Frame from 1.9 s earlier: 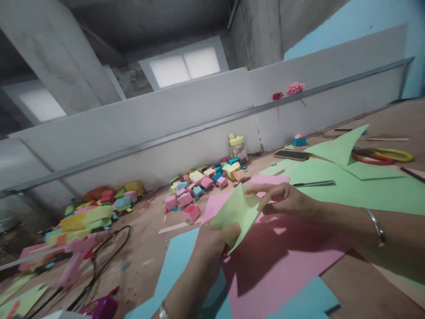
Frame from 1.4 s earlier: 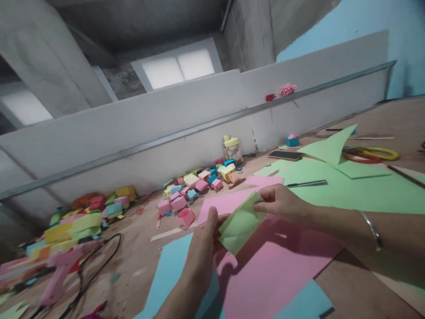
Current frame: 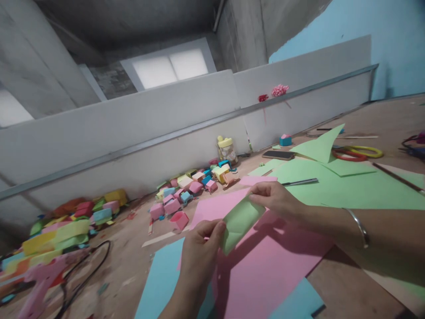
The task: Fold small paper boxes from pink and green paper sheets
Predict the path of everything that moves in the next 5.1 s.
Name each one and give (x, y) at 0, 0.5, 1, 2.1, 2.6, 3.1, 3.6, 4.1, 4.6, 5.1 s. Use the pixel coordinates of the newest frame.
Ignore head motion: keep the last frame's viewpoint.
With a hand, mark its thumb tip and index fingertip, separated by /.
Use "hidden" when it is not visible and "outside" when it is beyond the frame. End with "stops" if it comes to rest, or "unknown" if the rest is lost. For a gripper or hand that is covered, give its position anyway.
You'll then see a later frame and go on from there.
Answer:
small light green paper piece: (241, 223) (241, 230) (248, 240) (249, 239) (254, 239) (251, 241) (248, 243) (249, 245) (251, 240) (250, 236)
left hand: (226, 223)/(229, 226) (224, 226)/(226, 224) (226, 237)/(232, 239) (228, 244)/(244, 249) (241, 242)/(259, 238) (243, 263)/(251, 268) (222, 256)/(236, 281) (227, 268)/(240, 287) (227, 265)/(250, 266) (224, 265)/(259, 254)
right hand: (250, 200)/(248, 202) (256, 209)/(253, 213) (257, 212)/(256, 218) (256, 218)/(256, 220) (256, 218)/(256, 220) (257, 219)/(256, 220) (256, 218)/(256, 220) (258, 218)/(258, 222) (257, 219)/(257, 221) (256, 218)/(255, 219)

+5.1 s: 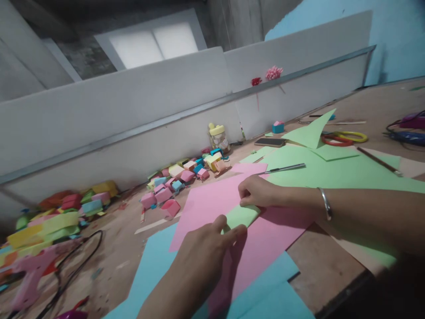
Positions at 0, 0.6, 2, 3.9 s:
small light green paper piece: (238, 219) (242, 213) (233, 227) (228, 205)
left hand: (212, 246)/(245, 235) (231, 229)/(256, 217) (202, 275)/(212, 258) (228, 202)/(235, 198)
right hand: (245, 203)/(244, 204) (239, 204)/(243, 202) (235, 201)/(236, 198) (230, 215)/(228, 218)

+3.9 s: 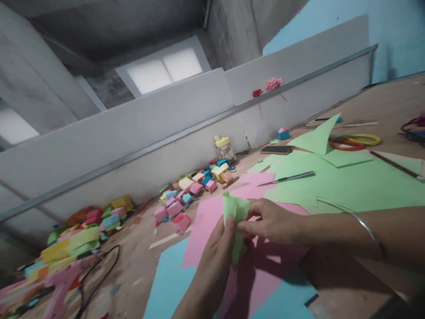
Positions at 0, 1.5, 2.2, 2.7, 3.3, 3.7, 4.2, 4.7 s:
small light green paper piece: (236, 219) (226, 215) (233, 225) (239, 224) (238, 229) (244, 236) (246, 242) (245, 241)
left hand: (236, 217)/(243, 211) (234, 224)/(229, 211) (225, 214)/(235, 222) (235, 231)/(237, 227) (229, 223)/(233, 223) (231, 232)/(235, 236) (233, 237)/(231, 237) (223, 246)/(237, 223)
right hand: (239, 230)/(237, 232) (241, 202)/(250, 206) (240, 204)/(259, 202) (240, 201)/(237, 195) (242, 201)/(247, 206) (250, 208)/(252, 214) (251, 214)/(255, 218) (251, 216)/(256, 219)

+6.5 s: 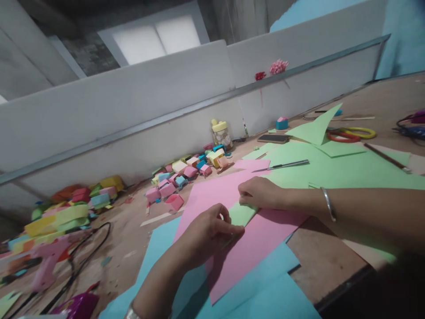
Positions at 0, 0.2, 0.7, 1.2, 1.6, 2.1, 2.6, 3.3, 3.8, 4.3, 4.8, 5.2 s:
small light green paper piece: (240, 218) (239, 218) (240, 220) (236, 223) (241, 216) (241, 216) (229, 212) (224, 214) (236, 227) (230, 212) (230, 223) (226, 225)
left hand: (235, 236)/(247, 238) (224, 241)/(237, 258) (219, 234)/(240, 231) (229, 241)/(243, 222) (231, 241)/(242, 227) (230, 237)/(237, 219) (219, 208)/(221, 212) (223, 206)/(220, 214) (236, 208)/(233, 221) (229, 203)/(228, 210) (239, 215)/(237, 215) (240, 220)/(236, 224)
right hand: (242, 200)/(247, 201) (241, 200)/(246, 201) (242, 201)/(247, 201) (242, 212)/(249, 207) (258, 204)/(263, 199) (249, 204)/(241, 201) (242, 202)/(247, 205) (239, 199)/(241, 205) (236, 189)/(246, 194) (237, 210)/(239, 208) (236, 206)/(240, 207) (237, 173)/(242, 180)

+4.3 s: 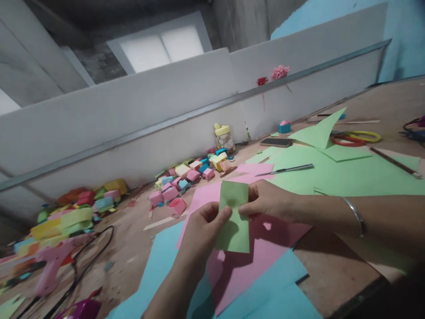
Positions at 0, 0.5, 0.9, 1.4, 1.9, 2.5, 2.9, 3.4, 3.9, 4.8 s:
small light green paper piece: (234, 218) (235, 229) (231, 231) (244, 245) (264, 272) (228, 225) (217, 213) (225, 203) (226, 205) (228, 184)
left hand: (233, 209)/(233, 216) (244, 220)/(242, 221) (245, 226)/(240, 230) (231, 205)/(235, 210) (243, 222)/(242, 223) (205, 200)/(206, 203) (194, 200)/(195, 200) (214, 200)/(214, 202) (216, 204)/(213, 207) (187, 196)/(192, 197)
right hand: (242, 215)/(244, 214) (241, 212)/(245, 212) (241, 178)/(246, 184) (234, 208)/(247, 216) (238, 235)/(254, 237) (249, 218)/(258, 233) (244, 208)/(229, 197) (243, 190)/(259, 195) (245, 193)/(257, 197) (246, 182)/(253, 186)

